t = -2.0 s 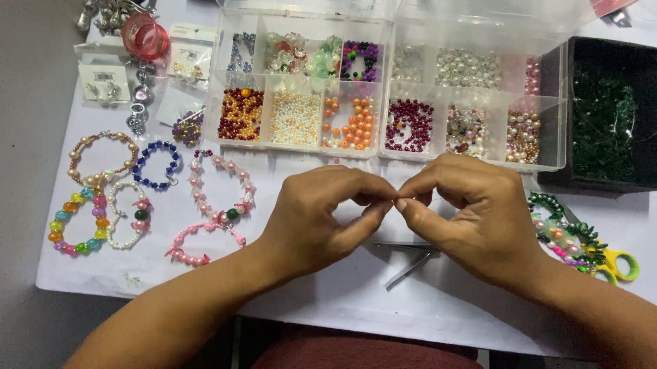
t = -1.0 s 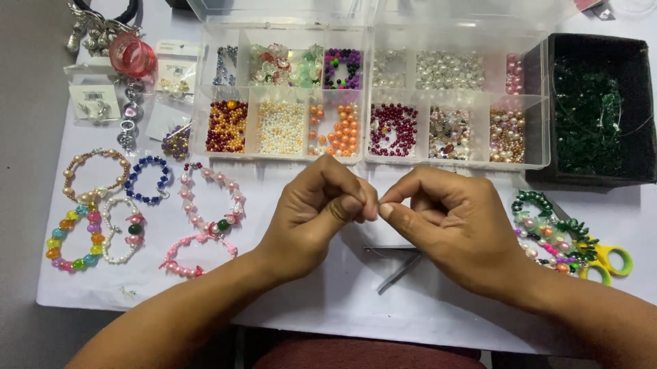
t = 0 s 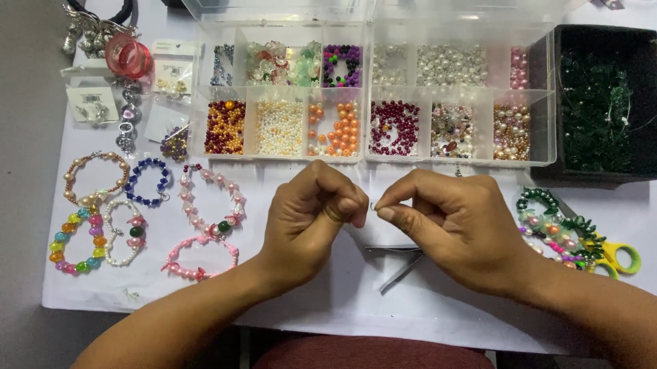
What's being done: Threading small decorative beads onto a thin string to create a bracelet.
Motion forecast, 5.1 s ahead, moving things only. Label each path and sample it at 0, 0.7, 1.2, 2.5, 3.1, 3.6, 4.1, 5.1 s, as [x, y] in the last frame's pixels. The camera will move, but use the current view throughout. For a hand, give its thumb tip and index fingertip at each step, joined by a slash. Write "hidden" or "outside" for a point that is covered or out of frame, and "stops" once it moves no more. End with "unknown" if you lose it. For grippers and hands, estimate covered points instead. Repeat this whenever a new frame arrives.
thin clear beading string: [371, 215] [373, 207] hidden [381, 195] [379, 196] [381, 203] [380, 209] [378, 210]
small metal jump ring: [373, 206] hidden hidden [380, 193] [379, 194] hidden hidden hidden
left hand: [352, 195]/[351, 207] [366, 204]/[372, 200] [373, 215]/[385, 200] [370, 197]/[376, 190] [370, 196]/[375, 195] [368, 197]/[359, 181] [371, 209]/[360, 190] [377, 220]/[385, 202]
right hand: [382, 213]/[384, 214] [377, 209]/[376, 204] [387, 210]/[383, 204] [386, 191]/[388, 199] [386, 197]/[390, 195] [389, 191]/[390, 193] [385, 199]/[386, 200] [381, 213]/[381, 201]

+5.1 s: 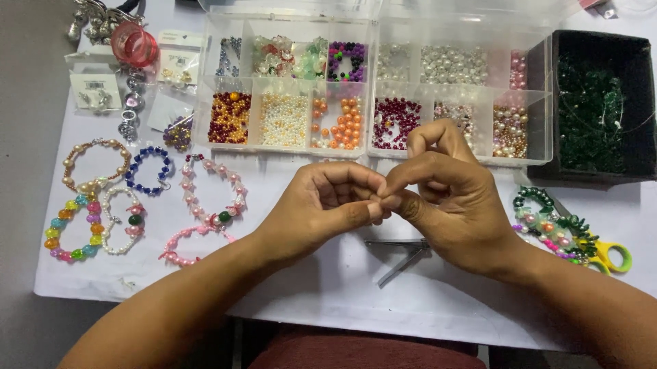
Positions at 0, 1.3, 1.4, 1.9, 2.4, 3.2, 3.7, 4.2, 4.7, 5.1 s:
thin clear beading string: [382, 201] [400, 190] [400, 185] [383, 195] [393, 220] [398, 214] [403, 201] [403, 213] [395, 210] [402, 211]
small metal jump ring: hidden [382, 199] [382, 188] [385, 195] [391, 220] [399, 216] [413, 217] [404, 221] hidden hidden
left hand: [380, 212]/[388, 194] [382, 207]/[391, 211] [373, 200]/[390, 201] [353, 169]/[320, 203] [383, 201]/[328, 230] [381, 188]/[338, 205] [399, 215]/[377, 212] [401, 227]/[400, 216] [386, 209]/[390, 208] [386, 214]/[392, 206]
right hand: [385, 203]/[385, 192] [431, 175]/[426, 174] [447, 167]/[442, 170] [436, 182]/[433, 186] [422, 208]/[423, 215] [433, 198]/[433, 208] [444, 188]/[441, 195] [433, 191]/[429, 196] [424, 204]/[420, 182] [419, 208]/[415, 196]

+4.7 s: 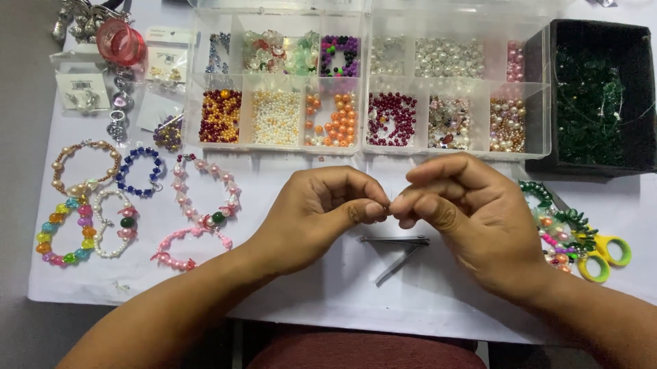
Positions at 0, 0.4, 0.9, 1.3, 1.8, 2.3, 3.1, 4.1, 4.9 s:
thin clear beading string: [390, 208] [397, 210] [397, 213] [392, 230] [393, 242] [399, 243] [392, 206] [392, 209] [377, 211]
left hand: [381, 207]/[386, 206] [381, 212]/[388, 204] [383, 212]/[375, 189] [383, 227]/[371, 189] [382, 239]/[365, 194] [394, 233]/[402, 235] [388, 212]/[389, 211] [385, 207]/[384, 205] [364, 191]/[363, 204]
right hand: [420, 202]/[416, 179] [415, 206]/[411, 193] [408, 212]/[404, 199] [414, 240]/[406, 229] [413, 251]/[404, 249] [407, 246]/[401, 242] [405, 207]/[401, 197] [402, 209]/[398, 216] [400, 203]/[394, 203]

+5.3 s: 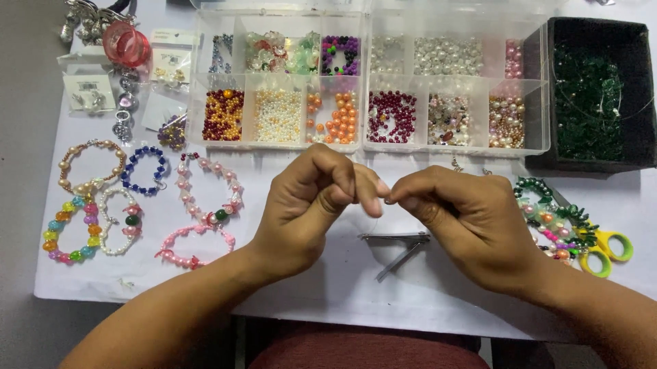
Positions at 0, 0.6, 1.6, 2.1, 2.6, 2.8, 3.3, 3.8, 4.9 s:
thin clear beading string: [387, 201] [377, 214] [379, 201] [399, 185] [392, 187] [392, 196] [388, 201] [394, 196] [393, 193]
small metal jump ring: [388, 200] [374, 216] [394, 197] [402, 188] [407, 183] [400, 194] [393, 200] [405, 195] [392, 193]
left hand: [349, 191]/[349, 194] [352, 191]/[346, 195] [371, 198]/[369, 200] [395, 215]/[396, 164] [367, 200]/[359, 220] [379, 195]/[325, 222] [375, 198]/[329, 225] [384, 206]/[359, 211] [385, 200]/[392, 187]
right hand: [405, 200]/[392, 201] [402, 207]/[387, 212] [379, 213]/[387, 179] [408, 180]/[407, 177] [427, 170]/[418, 179] [439, 183]/[434, 187] [423, 188]/[421, 197] [426, 173]/[423, 179] [422, 180]/[426, 180]

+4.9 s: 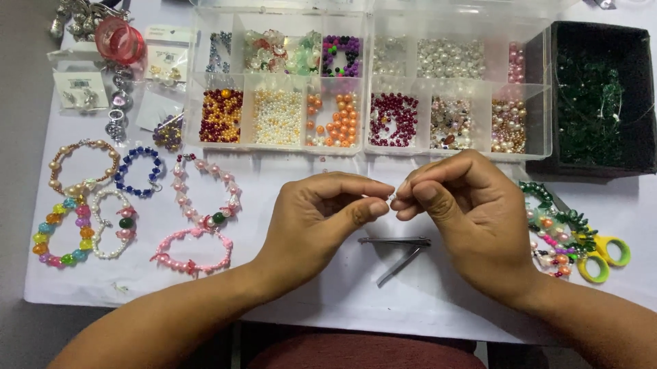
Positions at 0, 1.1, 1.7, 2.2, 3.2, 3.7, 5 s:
thin clear beading string: [392, 199] hidden hidden hidden [395, 219] [390, 218] hidden
left hand: [384, 206]/[391, 194] [383, 230]/[376, 223] [394, 244]/[357, 207] [387, 236]/[348, 200] [372, 216]/[328, 204] [368, 216]/[335, 218] [381, 217]/[393, 217]
right hand: [422, 187]/[425, 186] [419, 240]/[415, 240] [413, 261]/[407, 248] [403, 246]/[396, 246] [428, 223]/[424, 225] [398, 222]/[403, 201] [397, 209]/[394, 226]

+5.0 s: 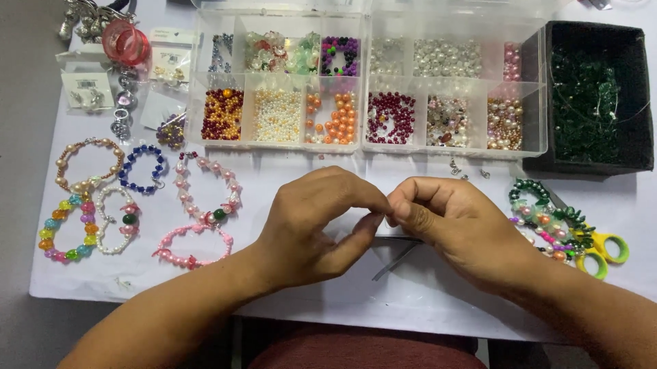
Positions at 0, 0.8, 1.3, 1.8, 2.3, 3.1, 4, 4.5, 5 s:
left hand: [377, 212]/[388, 211] [367, 204]/[378, 207] [372, 207]/[385, 210] [390, 212]/[387, 207] [363, 189]/[366, 195] [347, 184]/[346, 193] [352, 178]/[349, 188] [363, 191]/[380, 156] [378, 199]/[388, 197]
right hand: [394, 206]/[391, 223] [396, 203]/[394, 226] [395, 201]/[394, 225] [394, 201]/[399, 222] [389, 206]/[388, 212] [386, 211]/[382, 215] [390, 201]/[389, 206] [378, 208]/[376, 201] [387, 202]/[388, 190]

